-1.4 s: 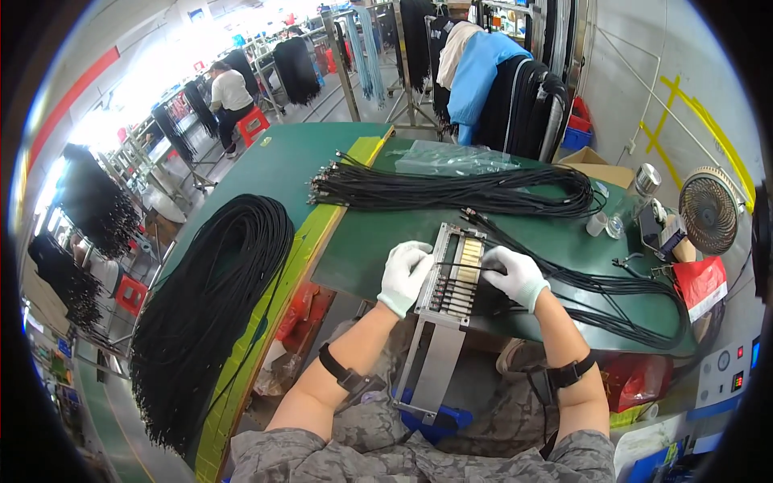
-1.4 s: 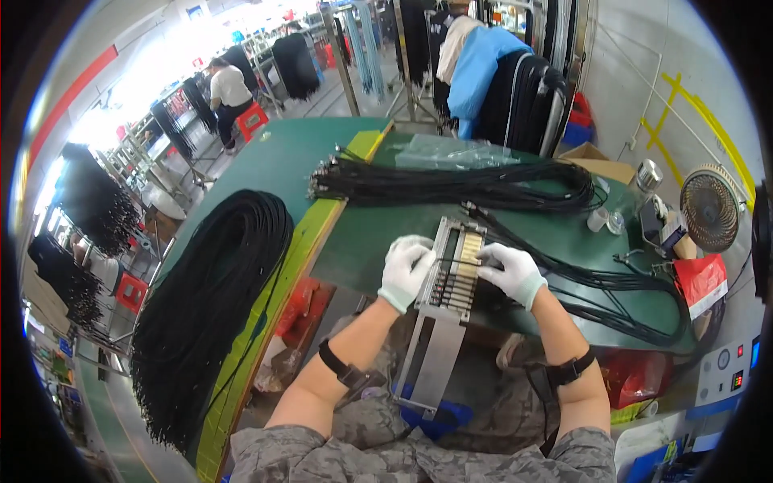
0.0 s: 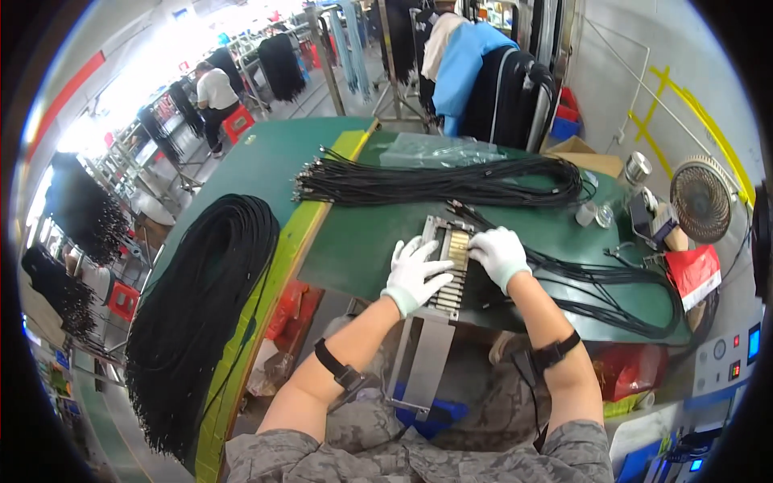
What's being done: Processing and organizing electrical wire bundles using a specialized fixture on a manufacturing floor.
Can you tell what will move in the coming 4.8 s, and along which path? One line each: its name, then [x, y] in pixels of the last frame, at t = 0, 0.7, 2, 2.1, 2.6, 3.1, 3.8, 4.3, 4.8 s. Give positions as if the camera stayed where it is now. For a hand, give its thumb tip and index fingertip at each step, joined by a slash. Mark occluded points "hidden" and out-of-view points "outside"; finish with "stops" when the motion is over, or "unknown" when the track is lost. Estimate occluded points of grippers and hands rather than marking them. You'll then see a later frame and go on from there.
left hand: [448, 277]/[449, 263] [440, 257]/[434, 258] [413, 244]/[411, 244] [412, 245]/[411, 244] [452, 273]/[453, 257] [438, 250]/[434, 247] [422, 241]/[418, 240] [417, 241]/[417, 240] [457, 269]/[458, 250]
right hand: [471, 255]/[473, 251] [451, 269]/[456, 260] [477, 258]/[480, 256] [477, 258]/[480, 257] [474, 252]/[479, 248] [487, 245]/[492, 240] [473, 255]/[473, 251] [482, 249]/[483, 248] [481, 237]/[484, 236]

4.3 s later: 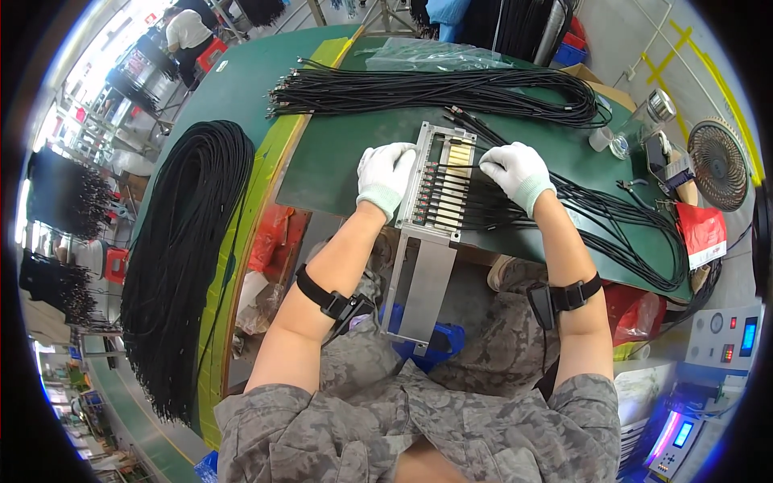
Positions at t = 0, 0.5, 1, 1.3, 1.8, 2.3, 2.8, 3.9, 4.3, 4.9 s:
left hand: [411, 155]/[411, 154] [457, 187]/[458, 165] [445, 161]/[433, 157] [433, 156]/[426, 156] [417, 150]/[413, 152] [452, 176]/[452, 157] [452, 173]/[449, 159] [415, 148]/[414, 143] [417, 147]/[416, 141] [447, 165]/[445, 148]
right hand: [485, 166]/[486, 164] [484, 152]/[487, 152] [476, 167]/[479, 158] [468, 169]/[470, 161] [481, 165]/[486, 164] [477, 165]/[483, 165] [499, 142]/[504, 139] [489, 161]/[492, 162] [489, 158]/[490, 160] [482, 163]/[487, 165]

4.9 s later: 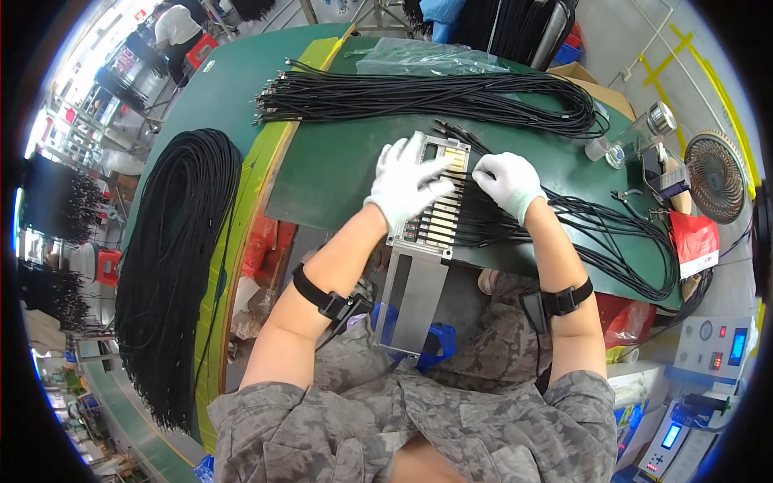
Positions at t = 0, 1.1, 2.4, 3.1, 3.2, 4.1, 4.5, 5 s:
small bunch of black cables: [582, 231] [582, 229] [587, 232] [583, 231] [581, 230] [586, 229] [584, 246] [584, 231]
left hand: [440, 175]/[439, 157] [431, 155]/[421, 154] [451, 181]/[450, 163] [444, 165]/[440, 155] [441, 157]/[435, 151] [416, 143]/[414, 141] [462, 178]/[461, 160] [444, 148]/[433, 121]
right hand: [476, 173]/[480, 174] [457, 176]/[457, 166] [488, 157]/[492, 151] [486, 159]/[488, 152] [479, 161]/[481, 153] [485, 160]/[486, 158] [494, 158]/[494, 146] [492, 155]/[488, 143]

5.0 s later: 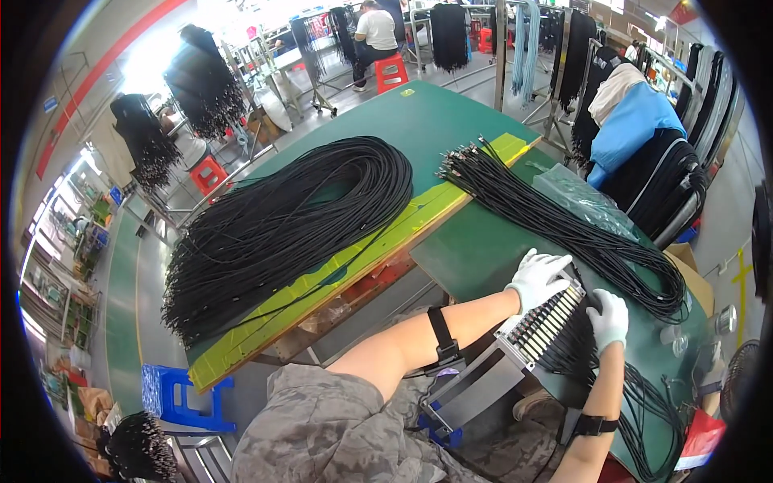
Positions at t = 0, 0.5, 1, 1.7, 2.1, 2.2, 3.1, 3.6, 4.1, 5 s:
left hand: [565, 284]/[567, 257] [562, 274]/[565, 261] [563, 291]/[558, 286] [546, 264]/[539, 260] [544, 266]/[539, 261] [542, 266]/[537, 261] [528, 282]/[533, 279] [526, 284]/[533, 280] [519, 254]/[528, 252] [533, 432]/[563, 406]
right hand: [593, 306]/[595, 295] [586, 311]/[591, 294] [566, 301]/[571, 295] [585, 297]/[587, 296] [584, 297]/[585, 297] [582, 299]/[581, 296] [471, 407]/[457, 387] [575, 312]/[586, 298] outside unknown

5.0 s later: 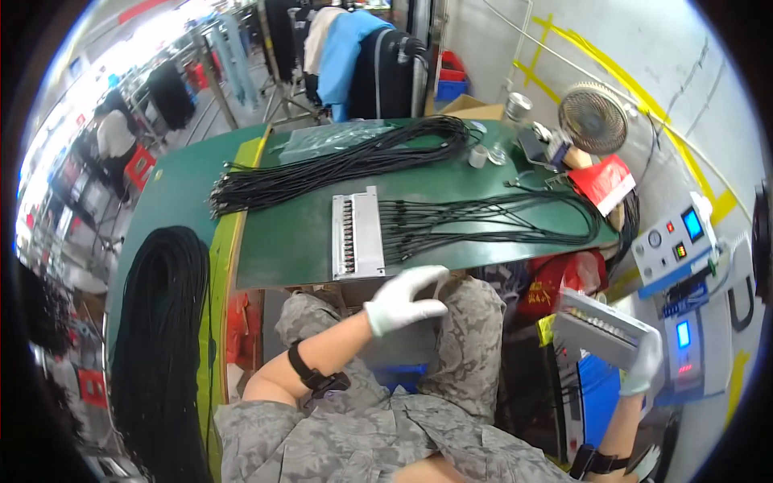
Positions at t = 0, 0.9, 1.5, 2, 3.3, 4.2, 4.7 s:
hinged metal cable fixture: [358, 234] [362, 216] [599, 182] [715, 354] [619, 378] [646, 378] [646, 378]
hinged metal cable fixture: [600, 330] [390, 257] [385, 245] [378, 223] [382, 224] [383, 224] [394, 225]
small bunch of black cables: [489, 217] [519, 197] [566, 234] [601, 412] [525, 422] [534, 418] hidden
small bunch of black cables: [592, 389] [428, 299] [412, 309] [453, 294] [442, 279] [457, 306] [440, 274]
left hand: [440, 306]/[440, 272] [386, 273]/[385, 260] [365, 258]/[368, 235] [338, 222]/[346, 211] [360, 229]/[364, 216] [336, 218]/[343, 211] [361, 237]/[356, 226]
right hand: [650, 332]/[638, 326] [348, 198]/[368, 189] [692, 195]/[682, 175] [721, 374]/[712, 364] [636, 396]/[633, 410] [582, 459]/[601, 449] [576, 299]/[574, 296]

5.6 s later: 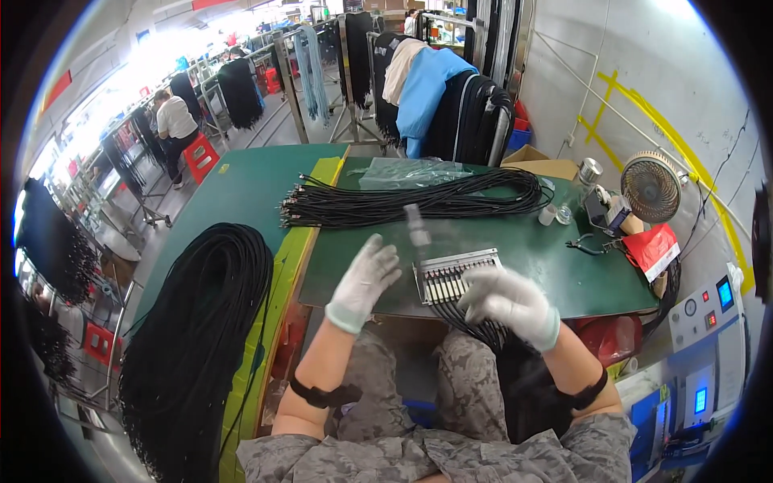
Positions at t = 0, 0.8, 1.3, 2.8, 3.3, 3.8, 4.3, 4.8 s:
small bunch of black cables: [489, 332] [477, 328] [486, 334] [430, 220] hidden hidden hidden hidden
long looped bundle of black cables: [413, 202] [413, 202] [413, 202] [413, 202] [413, 208] [425, 214] [419, 218] [406, 223]
left hand: [377, 263]/[379, 240] [414, 319]/[414, 272] [411, 313]/[411, 266] [287, 189]/[312, 197] [337, 227]/[358, 192] [338, 213]/[345, 204] [344, 202]/[356, 167] [486, 201]/[472, 175]
right hand: [490, 297]/[475, 276] [465, 338]/[453, 323] [477, 333]/[465, 344] [547, 205]/[537, 192] [487, 219]/[489, 188] [485, 225]/[488, 196] [527, 254]/[533, 216] [499, 240]/[520, 202]

